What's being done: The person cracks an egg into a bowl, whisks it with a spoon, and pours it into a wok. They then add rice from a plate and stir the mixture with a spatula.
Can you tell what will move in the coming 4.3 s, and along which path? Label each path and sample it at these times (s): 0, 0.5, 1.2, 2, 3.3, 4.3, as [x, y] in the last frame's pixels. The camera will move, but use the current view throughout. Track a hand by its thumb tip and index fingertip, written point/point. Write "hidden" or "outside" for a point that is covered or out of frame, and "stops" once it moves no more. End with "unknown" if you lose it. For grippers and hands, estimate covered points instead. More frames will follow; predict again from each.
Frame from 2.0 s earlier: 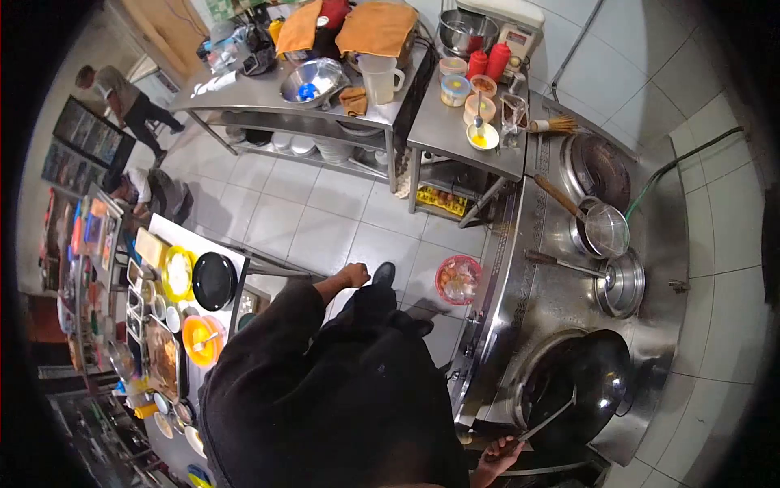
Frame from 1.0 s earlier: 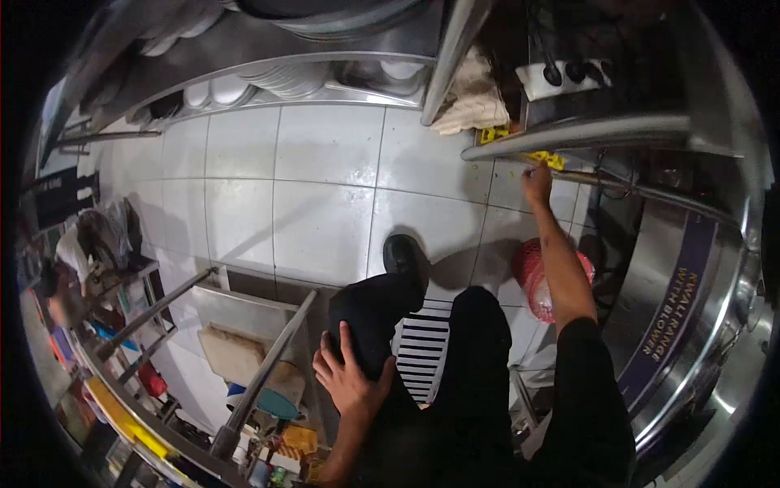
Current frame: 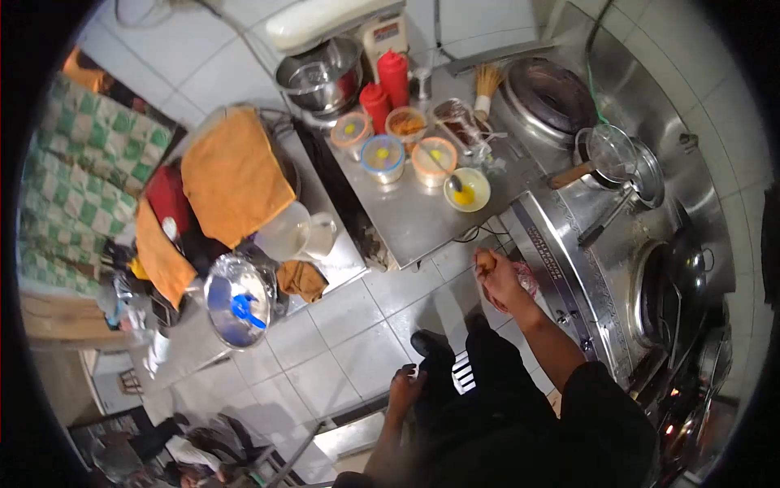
brown egg: [485, 261] [482, 230] [502, 231] [514, 210] [478, 165] [484, 156]
left hand: [425, 370]/[416, 363] [422, 253]/[421, 253] [470, 204]/[462, 200] [471, 203]/[466, 191] [484, 175]/[482, 152] [476, 176]/[488, 148]
right hand: [491, 248]/[483, 251] [489, 216]/[485, 218] [511, 218]/[503, 220] [516, 196]/[509, 201] [479, 171]/[475, 154] [495, 163]/[484, 145]

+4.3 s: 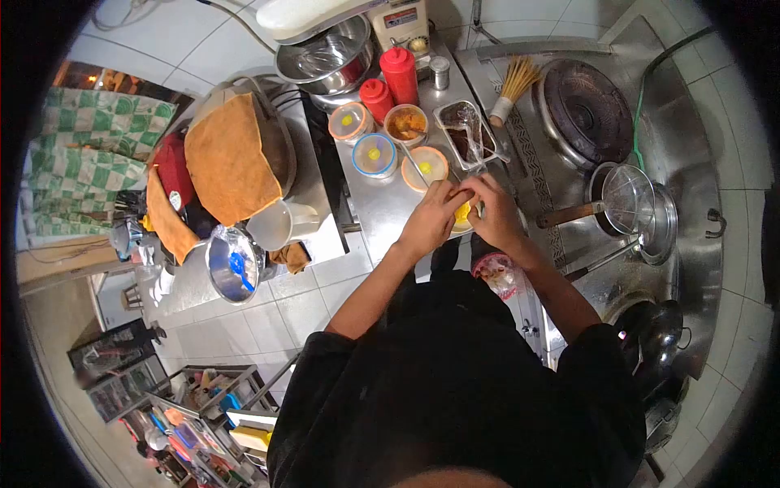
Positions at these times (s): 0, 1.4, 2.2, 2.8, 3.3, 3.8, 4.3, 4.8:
small white egg bowl: [463, 216] [463, 216] [418, 229] [393, 220] stops
metal fork: hidden [472, 183] [479, 194] [411, 222] [416, 226] stops
left hand: [452, 212]/[472, 190] [446, 243]/[442, 241] [407, 243]/[402, 227] [385, 231]/[383, 218] stops
right hand: [477, 204]/[469, 185] [492, 199]/[494, 192] [492, 217]/[496, 215] [429, 228]/[433, 228] stops

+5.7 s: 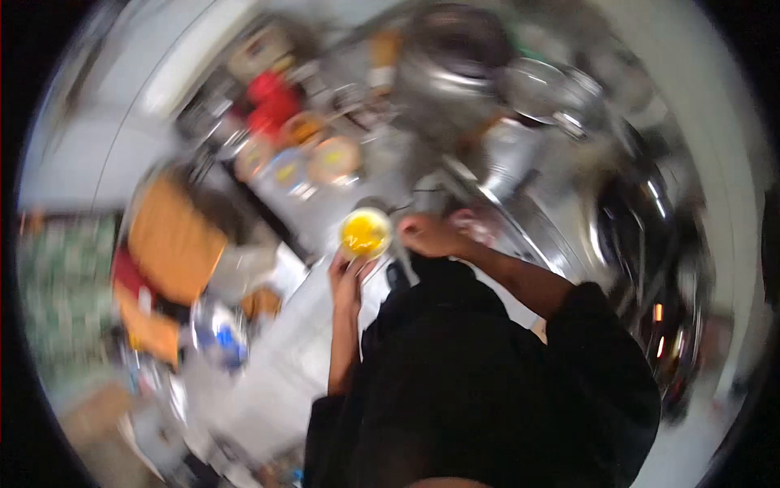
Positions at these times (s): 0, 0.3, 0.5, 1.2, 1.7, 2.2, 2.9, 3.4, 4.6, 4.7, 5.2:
small white egg bowl: [366, 233] [436, 246] [507, 243] [659, 227] [688, 233] [669, 221] [445, 220] [339, 214] [348, 215] stops
metal fork: [385, 234] [457, 256] [517, 261] [672, 245] [683, 249] [640, 235] [537, 211] [393, 154] hidden hidden hidden
metal stove valve lever: hidden hidden hidden hidden hidden hidden hidden hidden [526, 311] [533, 310] [554, 314]
left hand: [364, 256]/[359, 239] [424, 266]/[425, 247] [488, 258]/[491, 239] [651, 231]/[663, 212] [674, 234]/[695, 232] [660, 230]/[675, 214] [444, 236]/[427, 225] [344, 225]/[338, 226] [426, 304]/[422, 305] [436, 304]/[431, 305] [443, 308]/[434, 309]
right hand: [403, 232]/[405, 230] [471, 265]/[472, 262] [528, 276]/[525, 274] [670, 256]/[672, 252] [680, 262]/[684, 260] [653, 262]/[652, 259] [562, 224]/[558, 222] [396, 168]/[401, 165] [527, 316]/[530, 314] [532, 317]/[536, 315] [552, 321]/[554, 321]

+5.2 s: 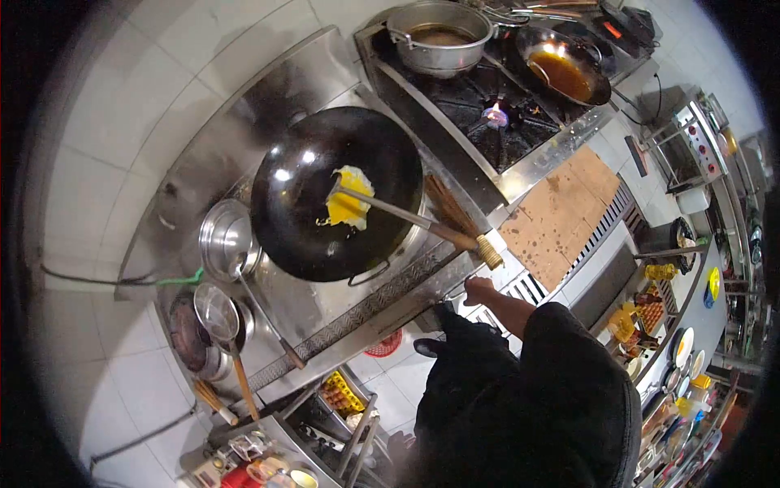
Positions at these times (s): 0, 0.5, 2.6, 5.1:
long metal wok spatula: [402, 215] [402, 215] [359, 191] [360, 194]
left hand: [399, 432]/[403, 430] [404, 445]/[405, 442] [417, 405]/[417, 404] [420, 396]/[424, 395]
right hand: [466, 301]/[471, 288] [468, 302]/[469, 283] [375, 194]/[376, 178] [379, 205]/[378, 193]

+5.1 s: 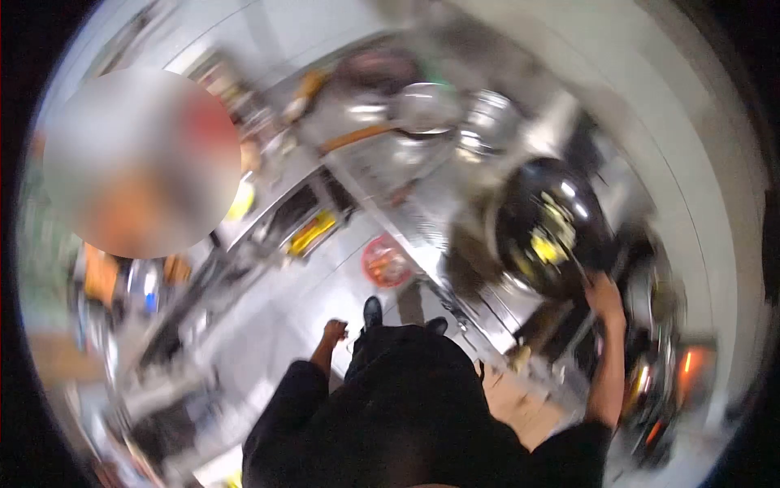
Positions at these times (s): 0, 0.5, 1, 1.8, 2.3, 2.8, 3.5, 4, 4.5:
long metal wok spatula: [573, 259] [571, 266] [564, 274] hidden hidden [553, 298] [553, 298] [553, 298] hidden
yellow plastic plate: hidden hidden outside outside outside [262, 466] [572, 227] [554, 248] hidden
left hand: [347, 318]/[347, 321] [347, 345]/[345, 347] [364, 425]/[365, 424] outside outside outside/[366, 485] [476, 341]/[473, 343] [464, 344]/[454, 343] unknown
right hand: [587, 281]/[588, 278] [585, 289]/[583, 291] [562, 299]/[560, 293] [231, 465]/[226, 460] [233, 481]/[237, 478] [278, 455]/[273, 444] [594, 243]/[596, 224] [587, 258]/[588, 248] unknown

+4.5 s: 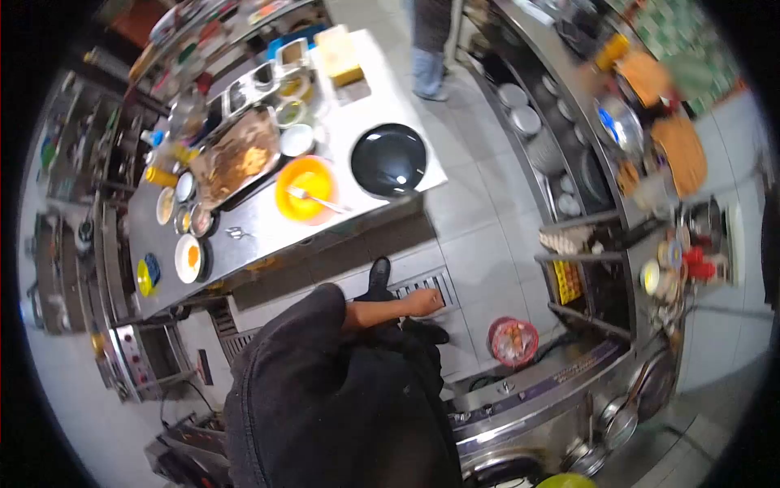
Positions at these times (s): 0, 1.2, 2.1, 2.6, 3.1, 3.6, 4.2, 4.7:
yellow plastic plate: [145, 278] [145, 278] [145, 278] [145, 279] [137, 244] [153, 218] [154, 220] [122, 199]
white bowl with orange sauce: [189, 257] [187, 259] [162, 272] stops

